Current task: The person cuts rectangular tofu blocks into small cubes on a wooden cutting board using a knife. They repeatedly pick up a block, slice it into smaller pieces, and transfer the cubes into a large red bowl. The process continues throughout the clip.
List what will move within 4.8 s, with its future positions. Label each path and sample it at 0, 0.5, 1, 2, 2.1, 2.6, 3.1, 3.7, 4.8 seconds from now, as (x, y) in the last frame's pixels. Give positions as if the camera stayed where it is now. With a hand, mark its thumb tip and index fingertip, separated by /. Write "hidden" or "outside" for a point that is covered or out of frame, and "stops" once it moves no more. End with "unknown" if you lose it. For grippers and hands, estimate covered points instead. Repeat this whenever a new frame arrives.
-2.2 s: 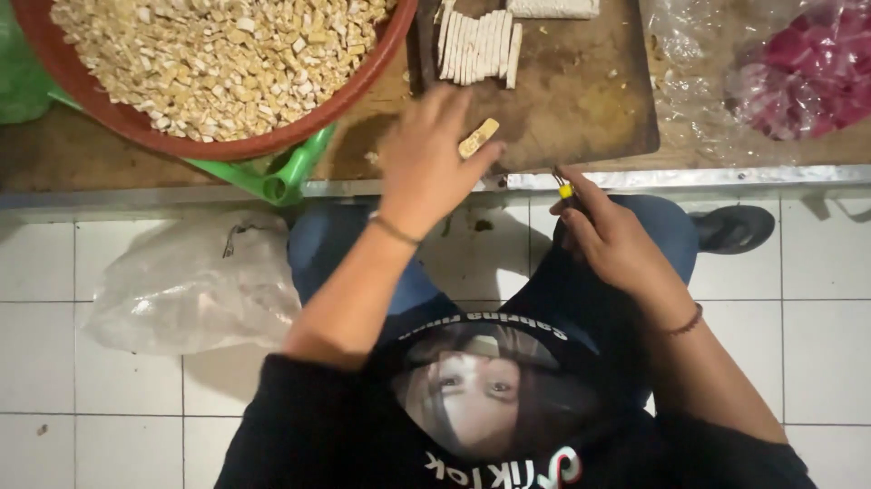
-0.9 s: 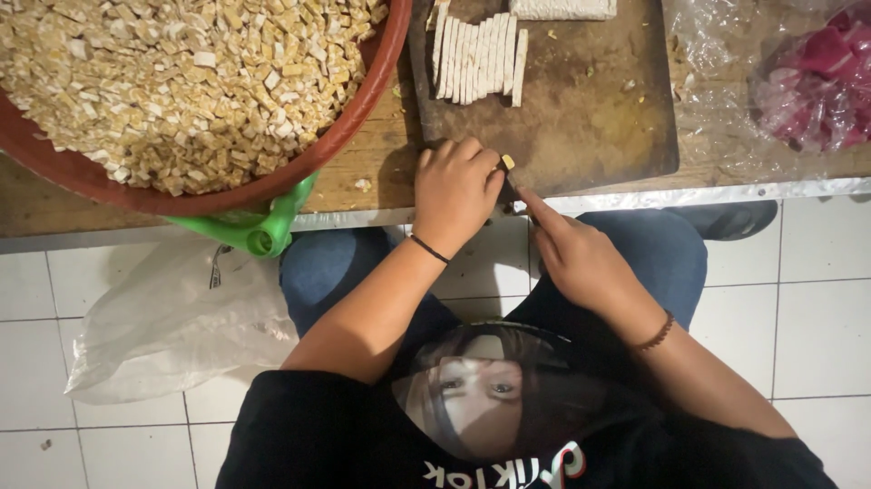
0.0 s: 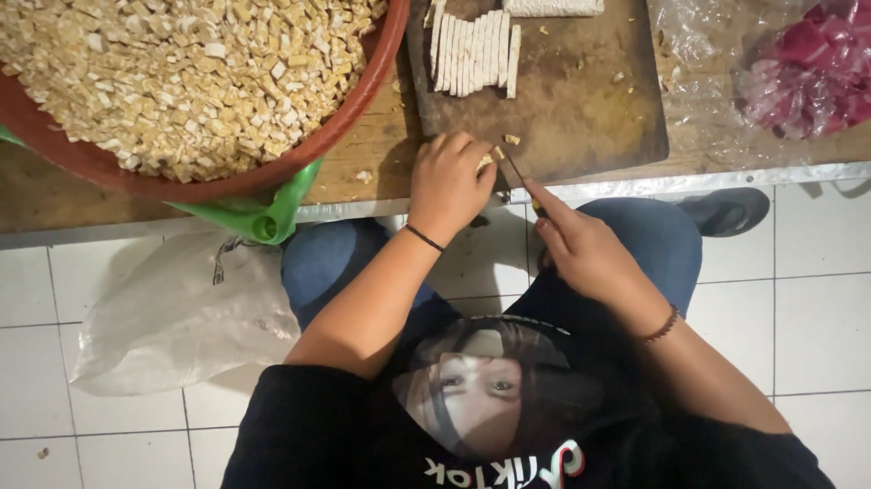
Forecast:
yellow and black utility knife: (531, 194) (515, 183) (524, 197) (505, 184) (508, 189) (529, 198) (502, 183) (518, 204) (504, 194)
left hand: (489, 164)/(487, 151) (487, 156)/(483, 152) (488, 162)/(481, 148) (479, 160)/(475, 154) (481, 160)/(476, 154) (478, 167)/(471, 148) stops
right hand: (541, 226)/(532, 183) (526, 210)/(513, 165) (540, 232)/(526, 186) (516, 209)/(502, 161) (518, 216)/(506, 169) (536, 225)/(527, 177) (513, 208)/(501, 161) (531, 232)/(520, 188) (516, 219)/(502, 173)

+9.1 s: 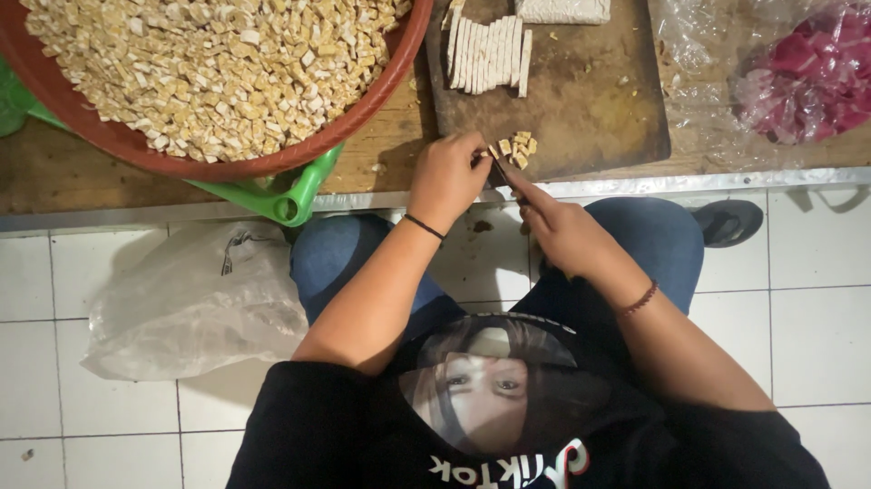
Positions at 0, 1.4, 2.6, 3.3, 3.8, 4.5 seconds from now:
yellow and black utility knife: (516, 192) (517, 193) (613, 164) (617, 145) (621, 139) (633, 131)
handful of tofu cubes: (520, 148) (520, 148) (545, 110) outside hidden hidden
left hand: (488, 156)/(478, 151) (487, 155)/(480, 149) (548, 121)/(545, 104) outside unknown
right hand: (530, 214)/(513, 173) (528, 212)/(513, 171) (623, 163)/(613, 121) (628, 144)/(621, 100) (631, 135)/(627, 91) (644, 122)/(648, 80)

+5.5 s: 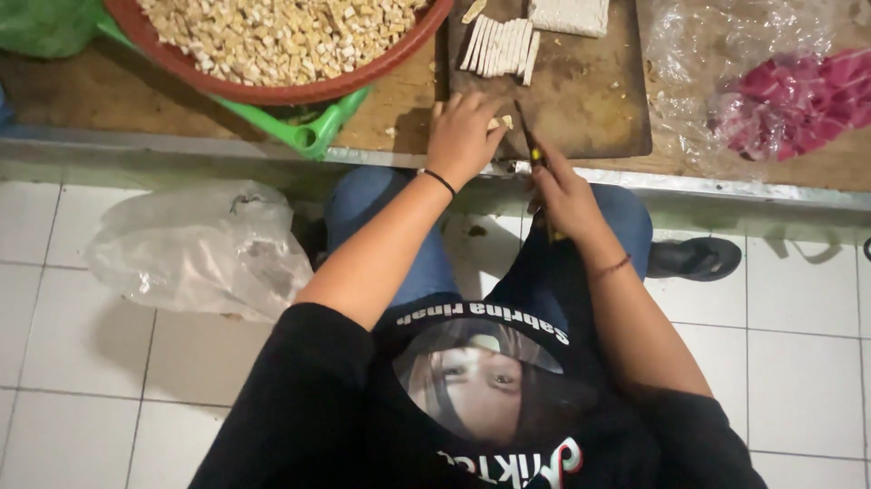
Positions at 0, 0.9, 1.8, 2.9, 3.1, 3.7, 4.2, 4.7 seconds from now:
yellow and black utility knife: (536, 163) (516, 154) (523, 161) (531, 167) (522, 154) (512, 158) (525, 167) (506, 150)
tofu slice: (499, 124) (491, 124) (487, 127) (489, 127) (485, 127) (485, 127) (483, 130) (477, 128)
left hand: (502, 131)/(501, 106) (497, 125)/(494, 124) (494, 129)/(492, 120) (494, 131)/(489, 119) (492, 128)/(487, 121) (492, 128)/(487, 124) (491, 134)/(486, 117) (486, 130)/(483, 123)
right hand: (540, 169)/(540, 134) (522, 172)/(517, 140) (526, 174)/(520, 140) (535, 184)/(528, 149) (525, 170)/(519, 136) (517, 172)/(507, 137) (528, 182)/(521, 147) (506, 159)/(499, 125)

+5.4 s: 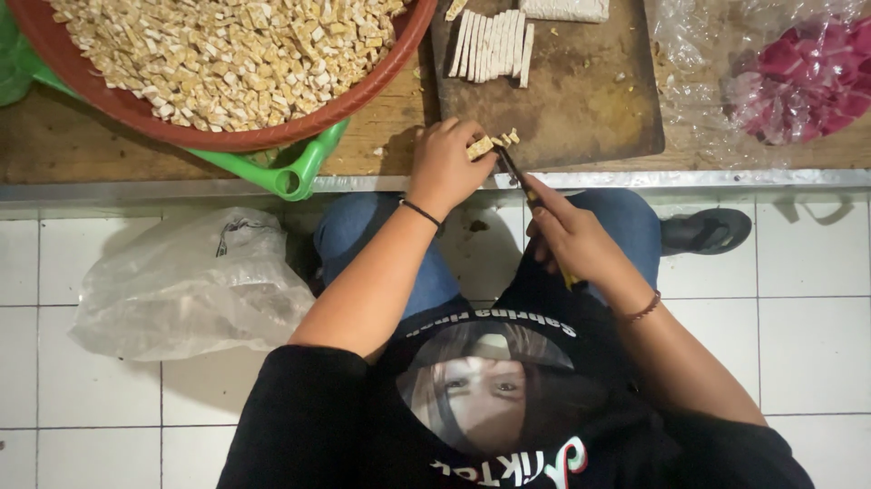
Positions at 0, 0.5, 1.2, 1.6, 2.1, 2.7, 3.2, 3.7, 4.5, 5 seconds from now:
yellow and black utility knife: (531, 196) (507, 174) (522, 199) (529, 187) (508, 183) (521, 201) (514, 187) (503, 177) (517, 183) (505, 180)
right hand: (537, 213)/(526, 175) (509, 186)/(497, 146) (529, 215)/(517, 175) (532, 200)/(522, 159) (514, 196)/(501, 156) (530, 219)/(517, 179) (519, 206)/(508, 163) (509, 189)/(495, 154) (525, 203)/(514, 163) (508, 192)/(492, 151)

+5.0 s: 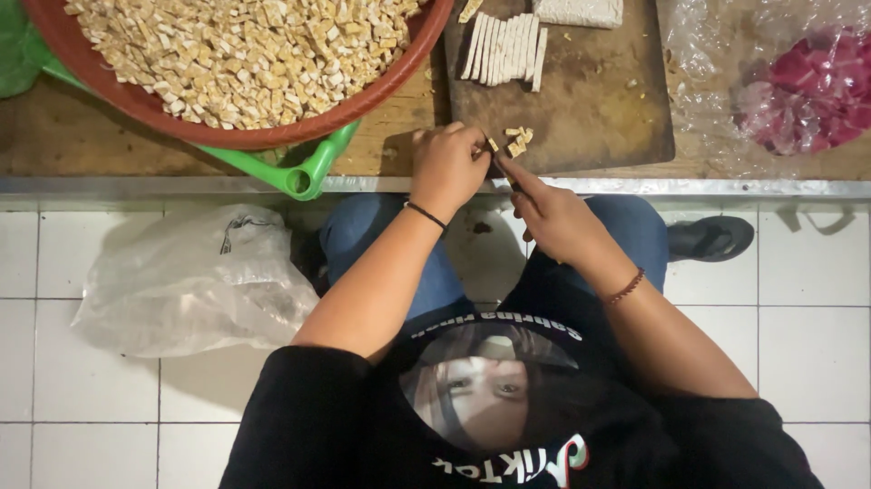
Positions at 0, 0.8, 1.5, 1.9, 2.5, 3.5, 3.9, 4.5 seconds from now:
yellow and black utility knife: (513, 186) (525, 193) (539, 191) (521, 195) (512, 182) (518, 191) (513, 194) (529, 196)
right hand: (516, 198)/(501, 157) (533, 211)/(519, 172) (541, 211)/(532, 162) (523, 214)/(515, 170) (518, 200)/(503, 155) (522, 217)/(514, 172) (515, 214)/(505, 171) (533, 211)/(521, 169)

